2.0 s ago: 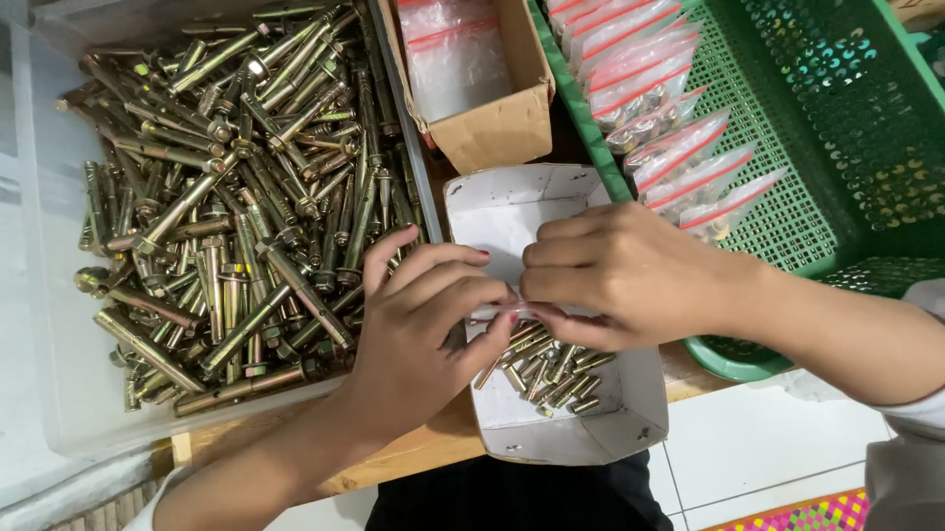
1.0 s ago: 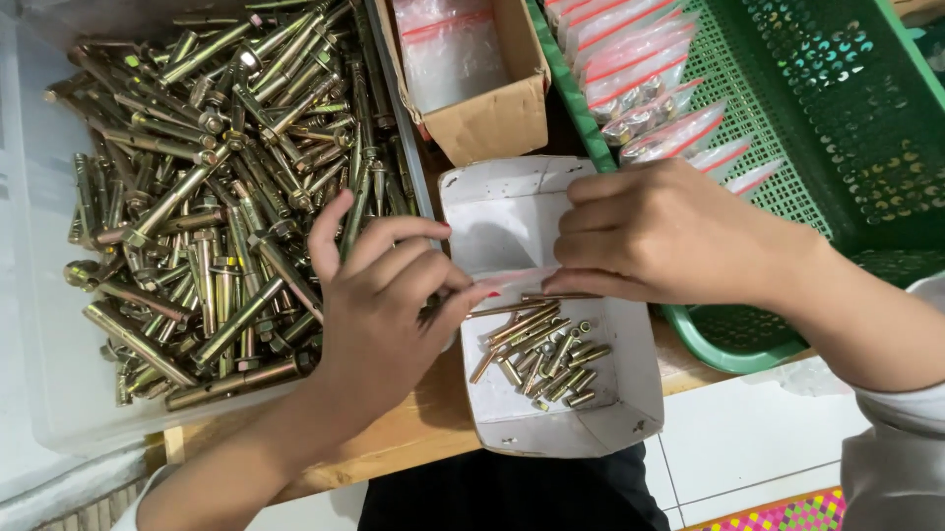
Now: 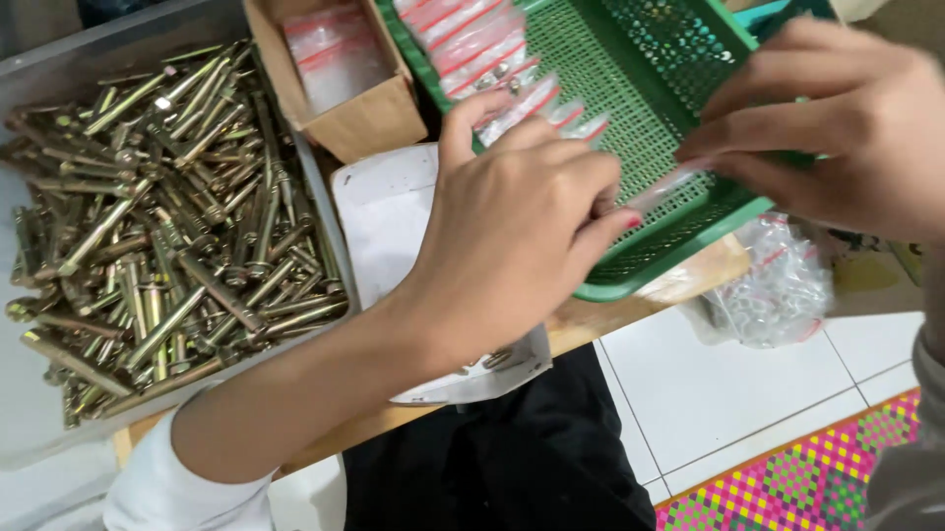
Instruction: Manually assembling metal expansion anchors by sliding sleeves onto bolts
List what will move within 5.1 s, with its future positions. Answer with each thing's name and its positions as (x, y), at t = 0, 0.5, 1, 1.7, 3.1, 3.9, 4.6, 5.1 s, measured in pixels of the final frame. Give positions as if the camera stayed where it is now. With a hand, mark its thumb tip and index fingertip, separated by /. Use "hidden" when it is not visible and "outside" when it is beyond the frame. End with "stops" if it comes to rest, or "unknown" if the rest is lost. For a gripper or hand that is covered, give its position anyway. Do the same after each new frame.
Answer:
small filled zip bag with red seal: (660, 193) (589, 195) (580, 198) (572, 166) stops
threaded anchor bolt: hidden hidden hidden hidden (346, 218) (367, 224) (366, 225) (367, 232)
left hand: (635, 216)/(591, 225) (578, 208)/(554, 216) (570, 205)/(536, 196) (395, 256)/(398, 246) (319, 243)/(326, 231) (328, 248)/(352, 245) (334, 258)/(345, 243) (338, 267)/(350, 248)
right hand: (691, 162)/(677, 154) (617, 161)/(618, 164) (608, 157)/(613, 141) (493, 276)/(502, 284) (386, 311)/(423, 319) (490, 341)/(465, 330) (397, 156)/(382, 172) (387, 195)/(374, 189)

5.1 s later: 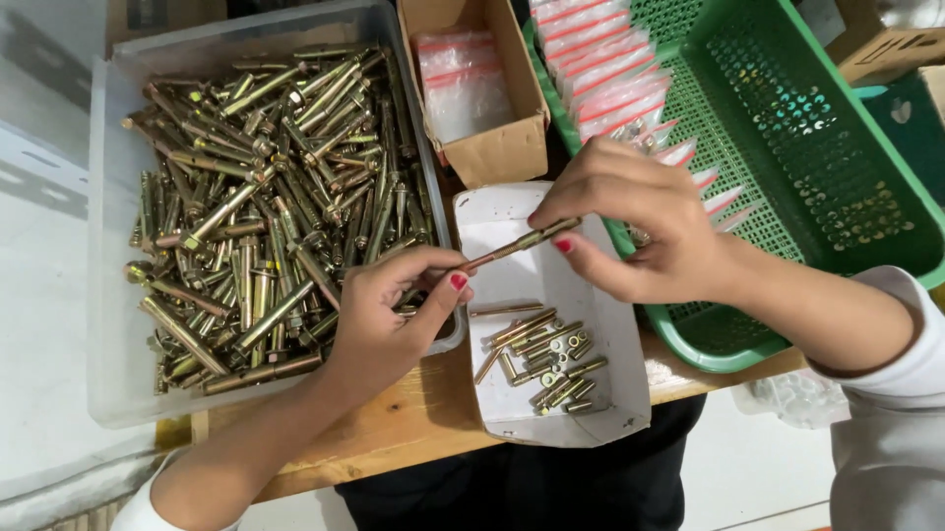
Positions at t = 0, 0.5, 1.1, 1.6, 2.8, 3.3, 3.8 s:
threaded anchor bolt: (495, 255) (504, 277) (482, 277) (499, 289) (497, 277) (504, 278) (466, 265)
metal expansion sleeve: (543, 233) (514, 270) (491, 270) (502, 287) (507, 274) (504, 278) (464, 267)
short metal spacer sleeve: hidden hidden hidden hidden (548, 233) (532, 250) (477, 254)
left hand: (462, 285)/(473, 268) (489, 317)/(497, 262) (481, 294)/(498, 275) (490, 303)/(499, 285) (476, 297)/(489, 281) (482, 301)/(492, 283) (469, 281)/(481, 274)
right hand: (558, 234)/(536, 224) (514, 290)/(507, 271) (532, 328)/(523, 332) (520, 346)/(524, 356) (551, 233)/(530, 232) (541, 249)/(520, 252) (533, 285)/(521, 282)

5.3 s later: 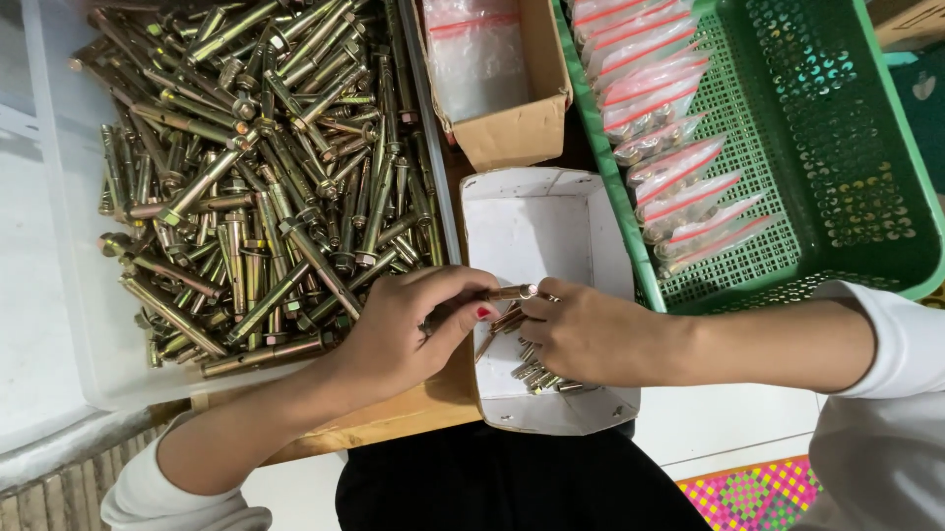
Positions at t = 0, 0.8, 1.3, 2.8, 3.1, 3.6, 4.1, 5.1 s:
threaded anchor bolt: (490, 295) (503, 300) (505, 304) (493, 297) (505, 299) (505, 300) (501, 294) (511, 315)
metal expansion sleeve: (487, 295) (501, 300) (502, 304) (491, 298) (502, 299) (502, 301) (498, 295) (508, 315)
short metal spacer sleeve: (512, 292) (529, 293) (529, 298) (508, 294) (519, 297) (519, 299) (516, 292) (531, 312)
small metal washer: hidden (589, 270) (550, 293) (522, 290) (535, 294) (535, 296) (532, 289) (547, 311)
left hand: (483, 303)/(502, 290) (488, 317)/(497, 298) (489, 324)/(507, 307) (485, 307)/(494, 295) (488, 314)/(497, 299) (491, 314)/(497, 302) (488, 311)/(496, 302) (492, 326)/(501, 319)
right hand: (542, 337)/(558, 350) (594, 283)/(612, 261) (566, 291)/(582, 309) (556, 289)/(561, 303) (549, 299)/(561, 310) (578, 303)/(575, 323) (534, 270)/(557, 284) (566, 306)/(546, 297)

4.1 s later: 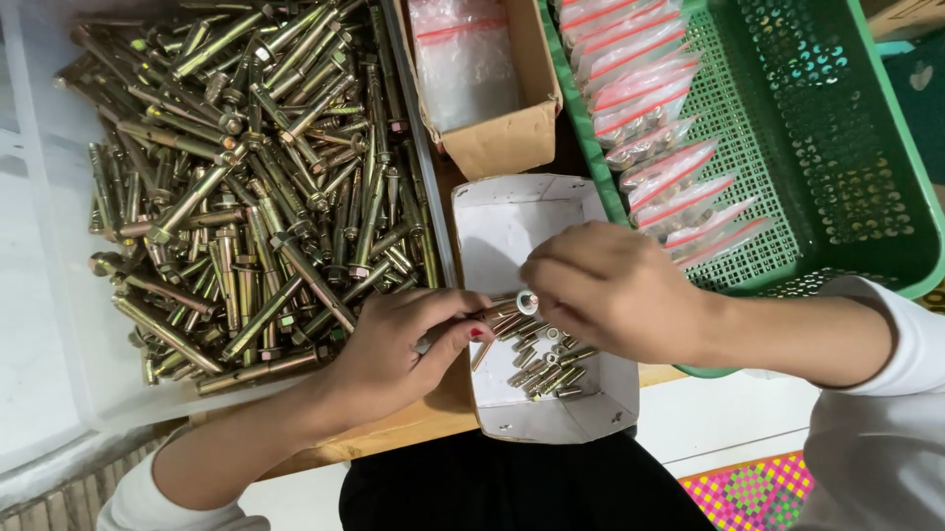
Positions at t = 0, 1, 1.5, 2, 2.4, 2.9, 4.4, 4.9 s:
threaded anchor bolt: (496, 308) (507, 329) (506, 327) (505, 331) stops
metal expansion sleeve: (493, 310) (504, 329) (503, 327) (503, 329) stops
short metal spacer sleeve: (511, 305) (527, 325) (526, 325) (521, 332) stops
small metal washer: (527, 302) (543, 323) (543, 324) (537, 333) (532, 340) hidden hidden hidden
small hex nut: hidden (552, 324) (553, 328) (546, 342) (542, 347) hidden hidden hidden
left hand: (483, 326)/(491, 316) (488, 340)/(497, 333) (491, 339)/(497, 334) (480, 330)/(498, 329) (481, 332)/(498, 331) (484, 334)/(495, 342) (478, 334)/(490, 349) (482, 333)/(500, 334)
right hand: (529, 283)/(552, 297) (560, 325)/(540, 315) (557, 326)/(541, 319) (550, 343)/(533, 338) (548, 358)/(540, 343) (548, 353)/(532, 342) (558, 369)/(538, 371) (558, 376)/(545, 353)

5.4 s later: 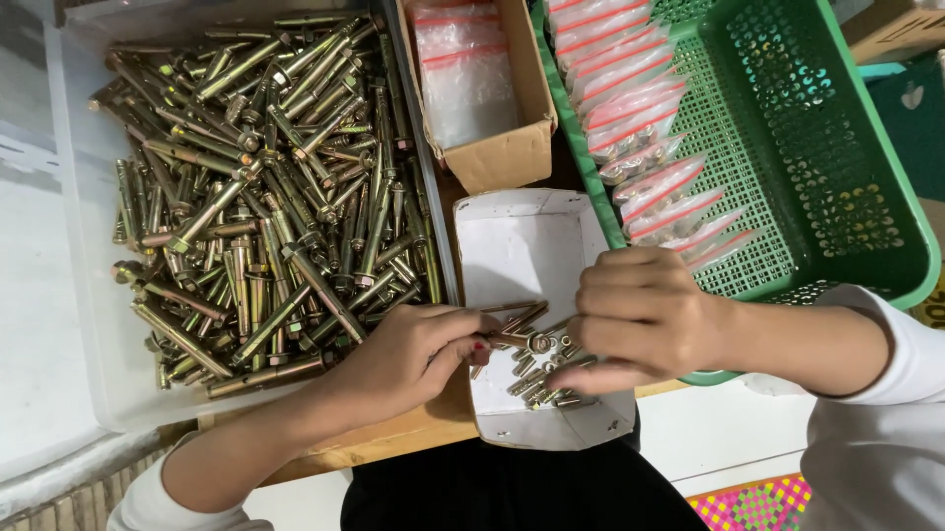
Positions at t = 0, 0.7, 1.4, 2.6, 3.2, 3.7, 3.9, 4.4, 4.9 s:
threaded anchor bolt: (503, 339) (504, 336) (503, 337) (515, 319) (507, 303) (534, 281) (528, 283) hidden hidden
threaded anchor bolt: (506, 307) (506, 307) (506, 307) (506, 307) (506, 307) (506, 307) (506, 307) (495, 240) (500, 320)
metal expansion sleeve: (501, 339) (501, 337) (500, 338) (509, 325) (504, 306) hidden hidden hidden hidden
short metal spacer sleeve: (521, 342) (523, 340) (522, 339) (536, 322) (523, 305) hidden hidden hidden hidden
left hand: (482, 340)/(494, 349) (477, 338)/(494, 345) (472, 343)/(503, 327) (480, 339)/(498, 324) (484, 326)/(495, 296) (486, 338)/(506, 318) (488, 343)/(503, 323) (481, 326)/(499, 328) (469, 310)/(478, 266)
right hand: (551, 377)/(583, 348) (546, 351)/(558, 340) (555, 382)/(573, 331) (559, 322)/(571, 314) (552, 276)/(555, 298) (580, 283)/(578, 290) (574, 279)/(555, 278) (525, 272)/(513, 261) (513, 318)/(502, 327)

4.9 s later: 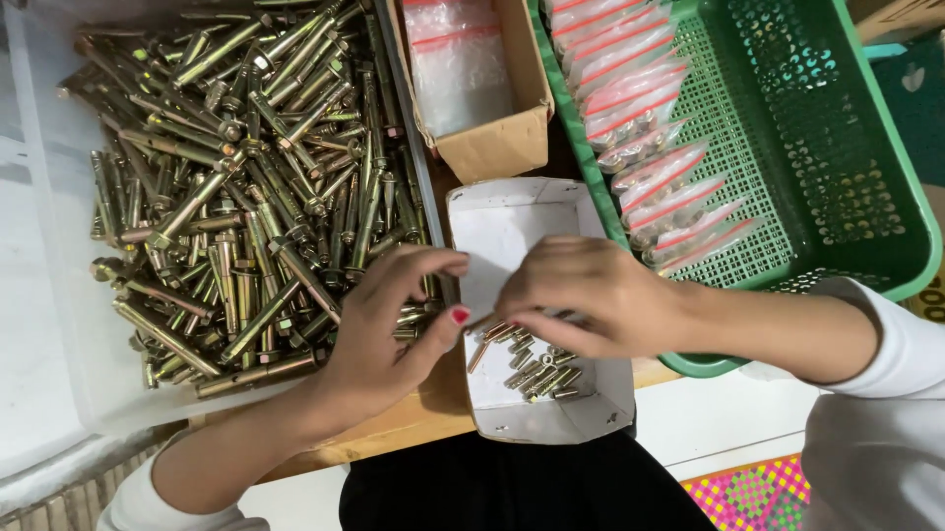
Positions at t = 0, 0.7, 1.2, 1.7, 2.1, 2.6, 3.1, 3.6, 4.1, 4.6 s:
threaded anchor bolt: (490, 320) (445, 286) (455, 277) (502, 309) (502, 313) (506, 307) (494, 329) (488, 312) (496, 314) (485, 326)
metal expansion sleeve: hidden hidden hidden (547, 280) (542, 300) (558, 290) (509, 328) (500, 312) (507, 315) (498, 326)
left hand: (459, 307)/(468, 260) (426, 299)/(442, 291) (438, 307)/(449, 305) (465, 338)/(468, 325) (468, 332)/(475, 317) (466, 329)/(473, 317) (479, 350)/(491, 292) (447, 310)/(466, 268) (480, 343)/(502, 312) (482, 348)/(505, 312)
right hand: (504, 316)/(493, 325) (512, 325)/(516, 324) (507, 326)/(515, 340) (557, 286)/(536, 273) (570, 316)/(536, 294) (583, 287)/(555, 273) (518, 350)/(505, 306) (546, 316)/(538, 305) (560, 323)/(532, 310) (550, 339)/(521, 322)

